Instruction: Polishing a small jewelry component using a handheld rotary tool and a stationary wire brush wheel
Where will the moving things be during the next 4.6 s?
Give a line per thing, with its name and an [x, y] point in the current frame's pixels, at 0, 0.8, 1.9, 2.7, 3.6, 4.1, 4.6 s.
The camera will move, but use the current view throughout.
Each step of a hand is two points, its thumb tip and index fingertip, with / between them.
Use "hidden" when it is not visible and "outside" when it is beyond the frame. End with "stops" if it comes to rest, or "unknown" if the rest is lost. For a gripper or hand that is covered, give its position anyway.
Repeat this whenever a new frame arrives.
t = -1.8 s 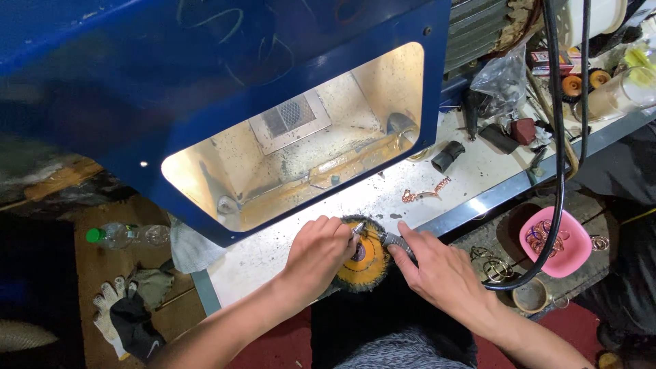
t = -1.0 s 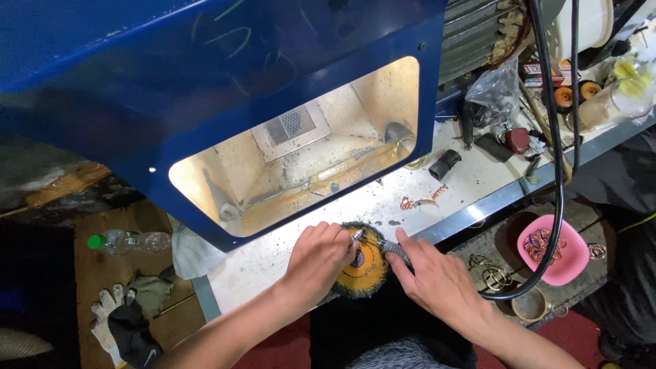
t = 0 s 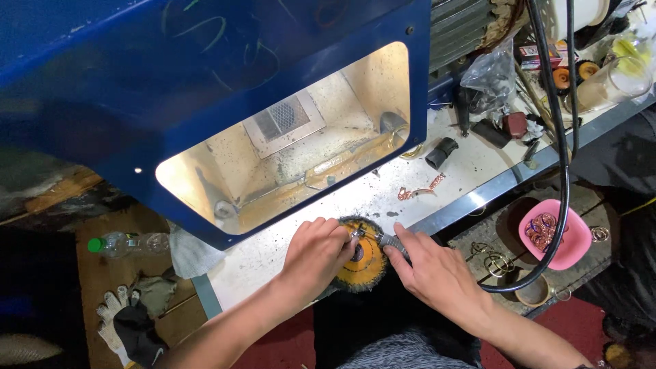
grey handheld rotary tool: [397, 244] [402, 246] [405, 250] [380, 242] [384, 239] [399, 238] [398, 243]
left hand: [356, 243]/[343, 249] [356, 243]/[343, 252] [348, 254]/[355, 242] [343, 253]/[348, 245] [347, 237]/[335, 247] [346, 229]/[340, 242] [347, 228]/[342, 240]
right hand: [388, 253]/[396, 224] [395, 255]/[398, 225] [399, 256]/[393, 228] [367, 256]/[370, 241] [366, 252]/[375, 250] [388, 235]/[375, 219] [386, 246]/[375, 225]

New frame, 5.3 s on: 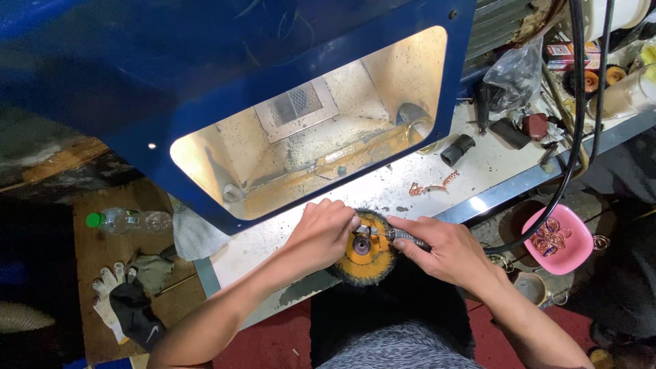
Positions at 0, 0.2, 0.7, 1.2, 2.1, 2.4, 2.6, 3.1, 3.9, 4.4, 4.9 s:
right hand: [397, 241]/[385, 219] [396, 241]/[385, 219] [396, 241]/[386, 219] [397, 241]/[385, 217] [403, 231]/[392, 208] [405, 228]/[393, 208] [401, 233]/[390, 212] [395, 238]/[383, 215] [397, 236]/[385, 214] [394, 237]/[384, 213] [393, 240]/[384, 217]

